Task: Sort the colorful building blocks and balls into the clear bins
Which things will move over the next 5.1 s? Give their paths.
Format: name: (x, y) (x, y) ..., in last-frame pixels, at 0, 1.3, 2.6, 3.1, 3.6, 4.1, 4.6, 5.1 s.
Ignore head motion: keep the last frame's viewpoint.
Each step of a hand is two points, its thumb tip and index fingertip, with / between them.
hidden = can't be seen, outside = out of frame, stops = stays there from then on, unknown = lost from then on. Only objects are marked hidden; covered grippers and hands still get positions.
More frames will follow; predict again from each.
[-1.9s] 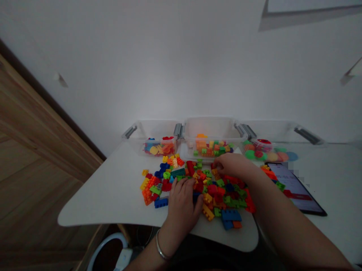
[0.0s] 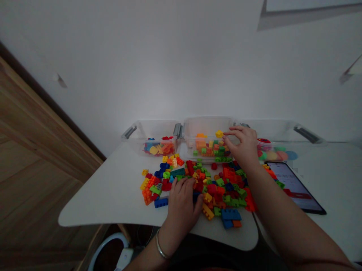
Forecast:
small red block: (214, 166) (214, 167) (235, 136) (225, 131) hidden hidden hidden hidden
right hand: (225, 136)/(224, 135) (220, 169)/(216, 168) (238, 140)/(235, 135) (226, 134)/(229, 130) (222, 137)/(222, 133) (206, 166)/(195, 163) (210, 167)/(205, 165) (210, 168)/(209, 165)

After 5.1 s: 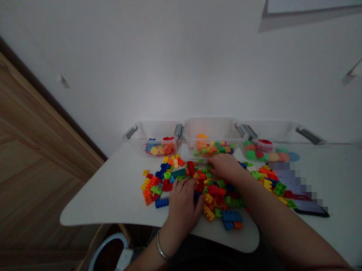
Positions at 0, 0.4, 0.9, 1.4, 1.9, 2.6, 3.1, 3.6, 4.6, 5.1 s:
lime green block: (201, 167) (209, 150) (238, 125) hidden hidden hidden hidden hidden hidden hidden
lime green square block: hidden (207, 174) (207, 174) (207, 174) (207, 174) (207, 174) (207, 174) (210, 172) (232, 132) (229, 131)
right hand: (211, 169)/(210, 166) (216, 152)/(212, 148) (238, 130)/(242, 125) (229, 136)/(231, 132) (230, 136)/(231, 131) (205, 170)/(200, 170) (213, 168)/(206, 167) (214, 176)/(206, 175) (233, 137)/(234, 129) (229, 134)/(231, 130)

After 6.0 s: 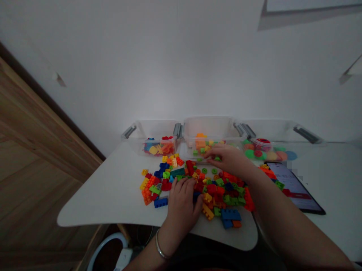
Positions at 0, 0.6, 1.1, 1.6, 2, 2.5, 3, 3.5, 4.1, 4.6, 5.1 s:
bright orange block: (201, 176) (201, 176) (201, 174) (206, 167) (238, 134) (228, 132) (225, 135) hidden hidden hidden hidden
wide red block: hidden hidden hidden hidden hidden hidden hidden hidden hidden (211, 184) (208, 173)
left hand: (198, 195)/(197, 182) (198, 195)/(197, 182) (198, 194)/(197, 182) (198, 194)/(197, 181) (198, 195)/(197, 181) (198, 195)/(197, 182) (199, 195)/(197, 182) (198, 195)/(197, 182) (199, 194)/(197, 181) (201, 196)/(198, 182) (215, 219)/(204, 183)
right hand: (209, 159)/(205, 159) (206, 171)/(202, 171) (205, 173)/(201, 170) (207, 168)/(205, 166) (235, 139)/(235, 132) (228, 135)/(229, 130) (228, 137)/(226, 131) (231, 138)/(227, 135) (211, 178)/(207, 175) (213, 188)/(207, 176) (211, 176)/(205, 168)

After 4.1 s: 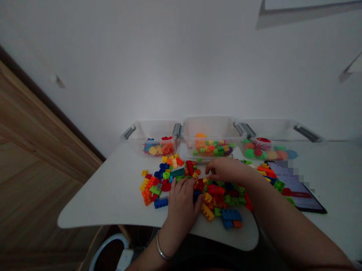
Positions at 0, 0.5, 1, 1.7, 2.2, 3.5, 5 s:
wide red block: hidden (211, 184) (208, 173) (214, 149) (247, 122) hidden hidden
left hand: (199, 194)/(197, 181) (201, 197)/(198, 182) (216, 219)/(204, 183) (199, 196)/(200, 180) stops
right hand: (211, 178)/(207, 175) (213, 188)/(208, 176) (212, 176)/(205, 168) (217, 154)/(213, 147) (242, 126)/(250, 122) (213, 168)/(208, 167) (222, 155)/(220, 151)

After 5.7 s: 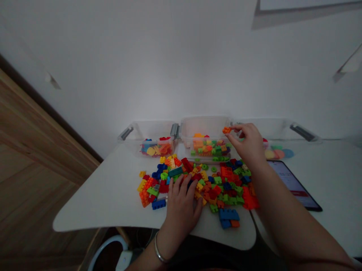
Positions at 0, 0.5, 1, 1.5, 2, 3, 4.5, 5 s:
long yellow block: (204, 175) (204, 175) (204, 175) (204, 175) (205, 174) (204, 174) (224, 131) hidden
right hand: (228, 133)/(229, 129) (226, 134)/(227, 131) (228, 134)/(228, 127) (205, 173)/(201, 170) (205, 176)/(202, 169) (205, 177)/(203, 169) (224, 136)/(228, 126) (225, 135)/(229, 124)

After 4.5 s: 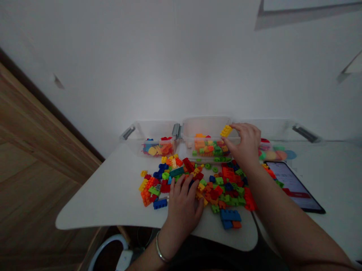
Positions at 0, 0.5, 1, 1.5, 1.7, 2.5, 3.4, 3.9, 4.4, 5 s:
round green piece: (208, 166) (208, 166) (208, 166) (206, 166) (206, 166) (208, 164) (255, 142) (254, 142) hidden hidden
right hand: (226, 136)/(230, 126) (227, 135)/(231, 124) (210, 167)/(204, 163) (206, 168)/(202, 165) (206, 169)/(204, 167) (206, 167)/(205, 165) (258, 137)/(260, 140) (255, 138)/(258, 142) (242, 136)/(240, 136) (218, 178)/(211, 173)

